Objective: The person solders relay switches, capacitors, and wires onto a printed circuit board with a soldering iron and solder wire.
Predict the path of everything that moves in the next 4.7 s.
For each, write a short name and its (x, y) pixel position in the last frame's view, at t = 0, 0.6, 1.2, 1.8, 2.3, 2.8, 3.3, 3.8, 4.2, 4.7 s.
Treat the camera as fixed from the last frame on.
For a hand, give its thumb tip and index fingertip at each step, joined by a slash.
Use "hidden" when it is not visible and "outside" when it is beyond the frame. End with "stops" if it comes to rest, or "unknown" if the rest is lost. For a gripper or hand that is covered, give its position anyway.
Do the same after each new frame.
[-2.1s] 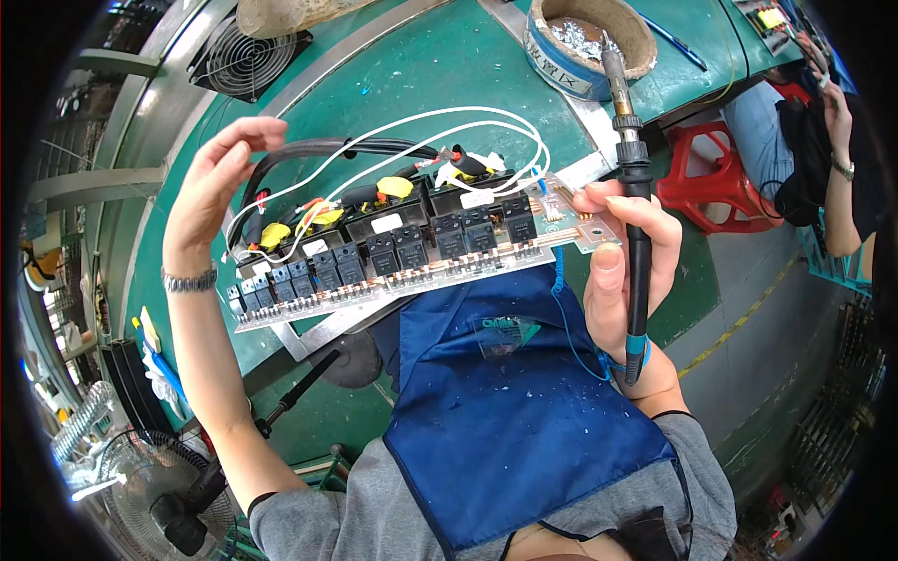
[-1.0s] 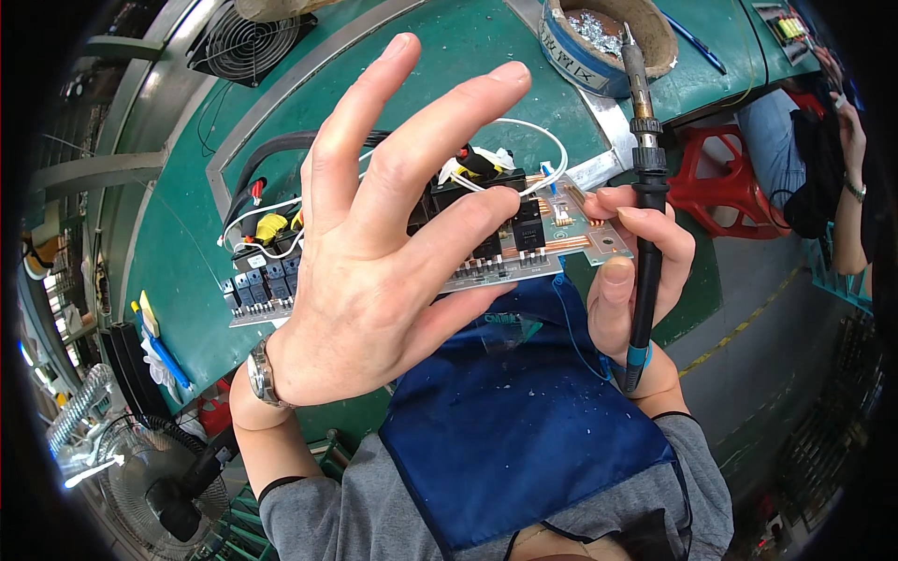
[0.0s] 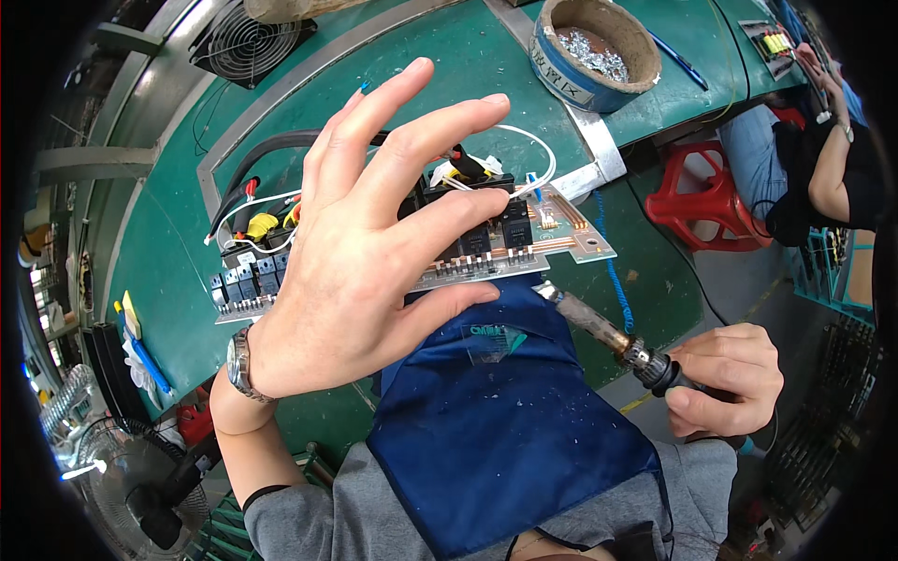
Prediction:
green circuit board with components and wires: (418, 236) (420, 234) hidden hidden (419, 233) (418, 231) (411, 225) (377, 233) (360, 247) (366, 252)
black-handled soldering iron: (654, 370) (640, 353) (642, 353) (648, 353) (669, 366) (701, 170) (649, 194) (636, 166) (651, 169) (645, 176)
right hand: (662, 422)/(676, 399) (646, 405)/(660, 375) (649, 400)/(664, 373) (662, 398)/(672, 372) (688, 428)/(699, 381) (692, 153)/(695, 123) (611, 263)/(641, 185) (621, 226)/(641, 164) (648, 244)/(662, 178) (644, 254)/(658, 180)

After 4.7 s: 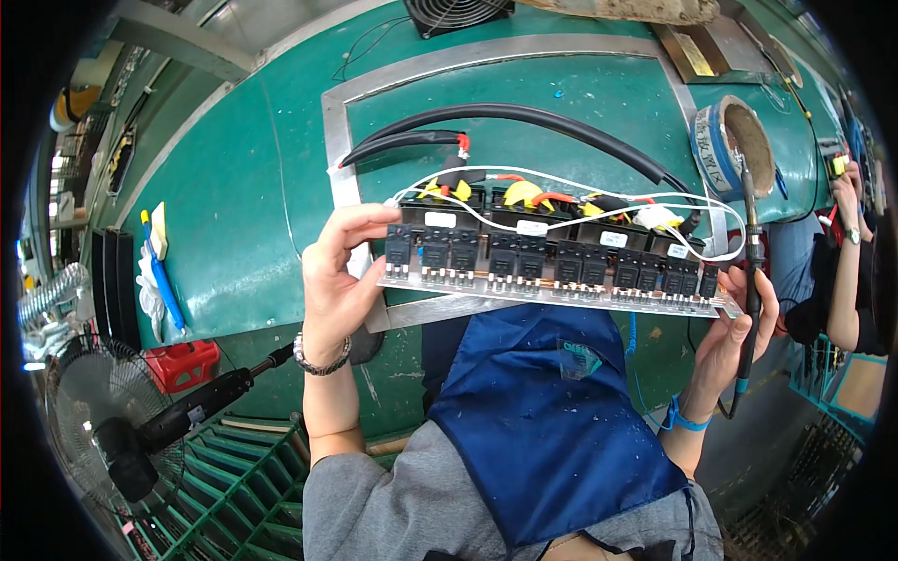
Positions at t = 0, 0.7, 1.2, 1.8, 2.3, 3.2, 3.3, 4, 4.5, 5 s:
green circuit board with components and wires: (550, 257) (550, 263) (578, 195) (593, 180) (588, 179) (572, 172) (572, 171) (566, 157) (558, 156) (559, 155)
black-handled soldering iron: (755, 266) (751, 269) (754, 216) (752, 190) (726, 202) (719, 216) (719, 218) (723, 222) (726, 221) (731, 224)
left hand: (387, 257)/(385, 212) (393, 255)/(376, 231) (384, 203)/(365, 194) (365, 162)/(357, 158) (369, 142)/(368, 133) (380, 119)/(387, 117) (382, 114)/(393, 111) (402, 115)/(407, 107) (404, 117)/(415, 109) (410, 117)/(420, 109)
right hand: (747, 322)/(756, 270) (741, 331)/(754, 272) (733, 212)/(752, 190) (731, 190)/(746, 167) (712, 196)/(720, 174) (700, 227)/(713, 205) (703, 229)/(716, 206) (712, 240)/(719, 213) (719, 240)/(726, 215) (723, 238)/(730, 212)

